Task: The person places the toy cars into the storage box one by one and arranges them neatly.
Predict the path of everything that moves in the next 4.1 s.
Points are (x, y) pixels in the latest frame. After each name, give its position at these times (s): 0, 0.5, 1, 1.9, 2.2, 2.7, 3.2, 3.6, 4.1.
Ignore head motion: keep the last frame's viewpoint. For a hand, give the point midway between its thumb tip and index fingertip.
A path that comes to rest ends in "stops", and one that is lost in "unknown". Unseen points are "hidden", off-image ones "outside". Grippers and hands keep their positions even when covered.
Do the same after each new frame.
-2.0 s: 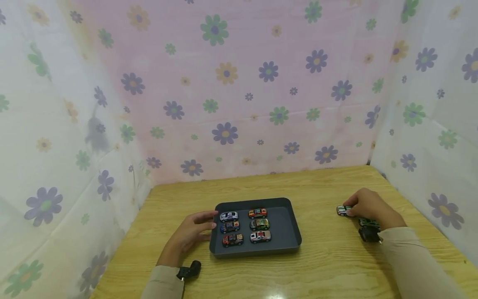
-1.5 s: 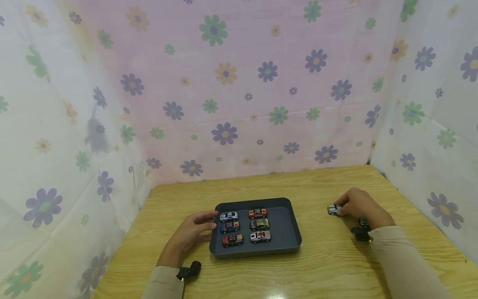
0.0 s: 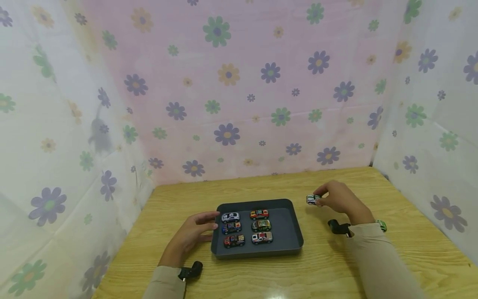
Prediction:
white toy car with green and blue markings: (314, 199) (304, 196) (293, 198) (281, 205) (282, 209) stops
right hand: (309, 200) (299, 196) (288, 197) (276, 205) stops

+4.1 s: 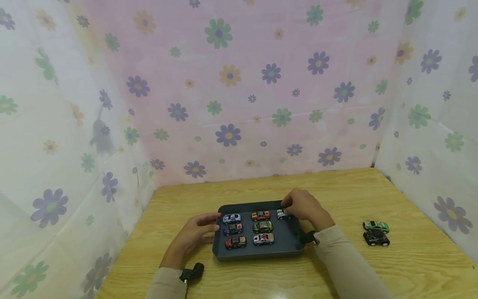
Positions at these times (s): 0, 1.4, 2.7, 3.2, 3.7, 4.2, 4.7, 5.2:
bright green toy car: (376, 226) hidden (372, 225) (372, 225) (370, 224) (366, 224) (362, 223) (354, 218)
right hand: (278, 209) (330, 208) (365, 220) (366, 222) (365, 222) (361, 222) (357, 222) (348, 217)

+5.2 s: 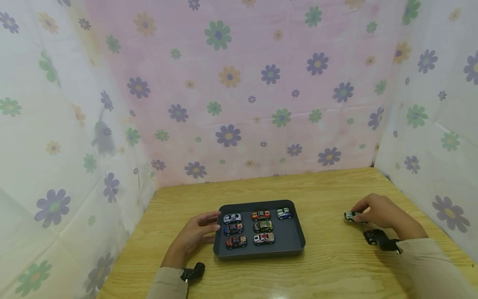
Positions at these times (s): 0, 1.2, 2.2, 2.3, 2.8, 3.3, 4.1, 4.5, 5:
bright green toy car: (353, 217) (323, 204) (301, 200) (299, 199) (289, 201) (282, 205) (283, 217) (284, 221) (284, 223)
right hand: (348, 216) (318, 204) (296, 199) (294, 198) (285, 200) (277, 204) (277, 217) (278, 219) (279, 221)

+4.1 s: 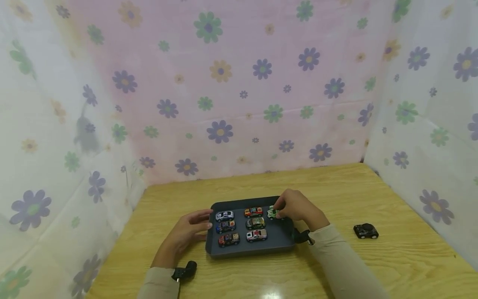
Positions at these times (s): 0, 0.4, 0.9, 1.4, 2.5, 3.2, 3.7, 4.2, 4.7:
right hand: (270, 214) (271, 216) (271, 218) (272, 219) (278, 208) (298, 205) (312, 206) (337, 212) (359, 227)

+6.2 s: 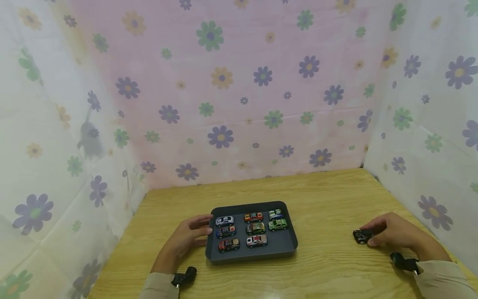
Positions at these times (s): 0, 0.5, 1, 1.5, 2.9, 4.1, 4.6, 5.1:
black toy car: (364, 236) (361, 235) (359, 236) (358, 236) (333, 223) (302, 214) (295, 213) (287, 214)
right hand: (360, 236) (356, 236) (354, 235) (353, 234) (329, 222) (298, 213) (289, 212) (282, 213)

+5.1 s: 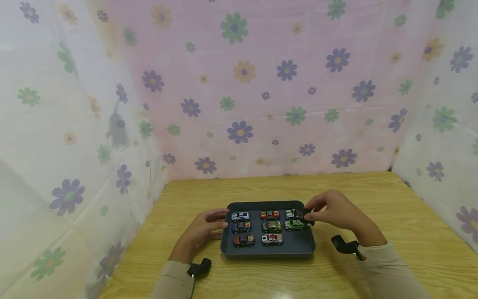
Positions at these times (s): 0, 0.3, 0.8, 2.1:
black toy car: (304, 216) (299, 220) (298, 232) (297, 238)
right hand: (299, 214) (294, 218) (291, 230) (291, 236)

